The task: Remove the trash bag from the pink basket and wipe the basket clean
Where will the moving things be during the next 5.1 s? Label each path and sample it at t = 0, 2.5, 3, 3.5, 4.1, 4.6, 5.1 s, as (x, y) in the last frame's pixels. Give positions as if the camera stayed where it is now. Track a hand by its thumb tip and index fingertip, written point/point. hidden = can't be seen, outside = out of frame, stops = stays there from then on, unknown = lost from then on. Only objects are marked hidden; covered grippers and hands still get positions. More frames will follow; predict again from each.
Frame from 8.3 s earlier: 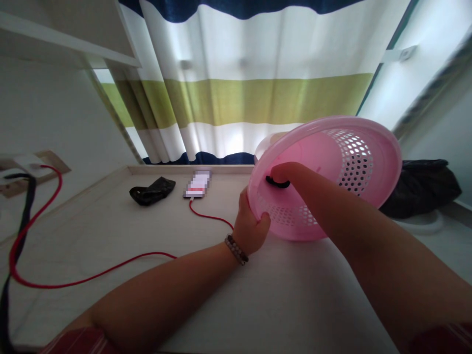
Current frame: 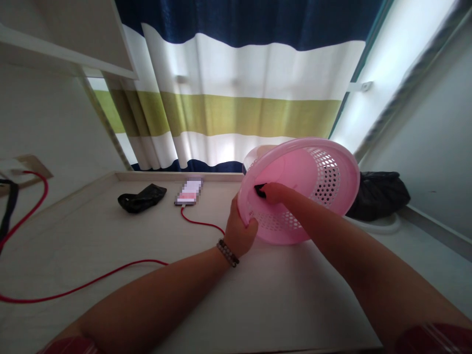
small black wiping cloth: (260, 191) (267, 193) (265, 194) (271, 196) (271, 196) (271, 196) (264, 193)
right hand: (265, 199)/(262, 196) (270, 196)/(265, 193) (272, 198)/(266, 186) (284, 215)/(279, 214) (289, 216)/(284, 219) (287, 209)/(289, 206) (270, 196)/(262, 185)

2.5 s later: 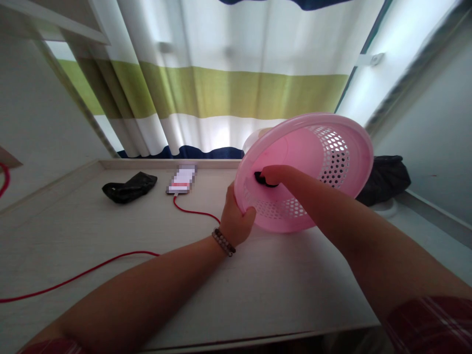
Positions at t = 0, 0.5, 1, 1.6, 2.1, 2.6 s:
right hand: (267, 183)/(262, 180) (269, 185)/(262, 173) (282, 202)/(277, 202) (286, 204)/(282, 206) (285, 196)/(287, 193) (266, 182)/(258, 172)

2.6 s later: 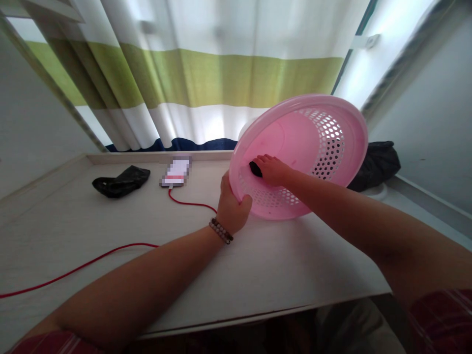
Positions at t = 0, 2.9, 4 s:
pink plastic basket: (298, 157) (305, 173) (305, 169)
small black wiping cloth: (256, 169) hidden (255, 185)
left hand: (246, 196)/(238, 171) (256, 205)/(243, 171) (262, 205)/(242, 173)

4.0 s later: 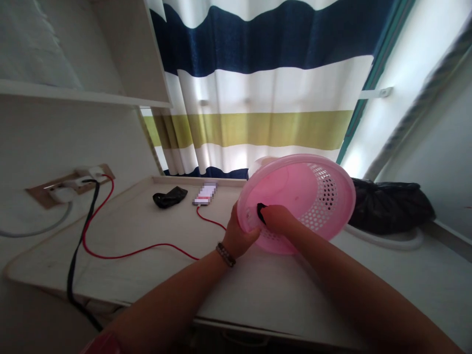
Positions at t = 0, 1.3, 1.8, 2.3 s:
small black wiping cloth: (262, 211) (263, 220) (260, 206) (259, 198)
right hand: (265, 218)/(264, 213) (257, 219)/(259, 213) (262, 216)/(261, 208) (260, 207)/(261, 202)

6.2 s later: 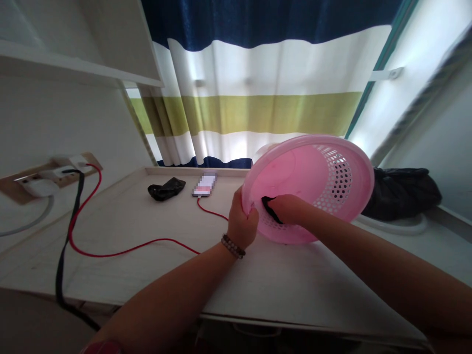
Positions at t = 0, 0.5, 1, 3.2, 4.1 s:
small black wiping cloth: hidden (264, 188) (260, 198) (269, 186) (270, 185)

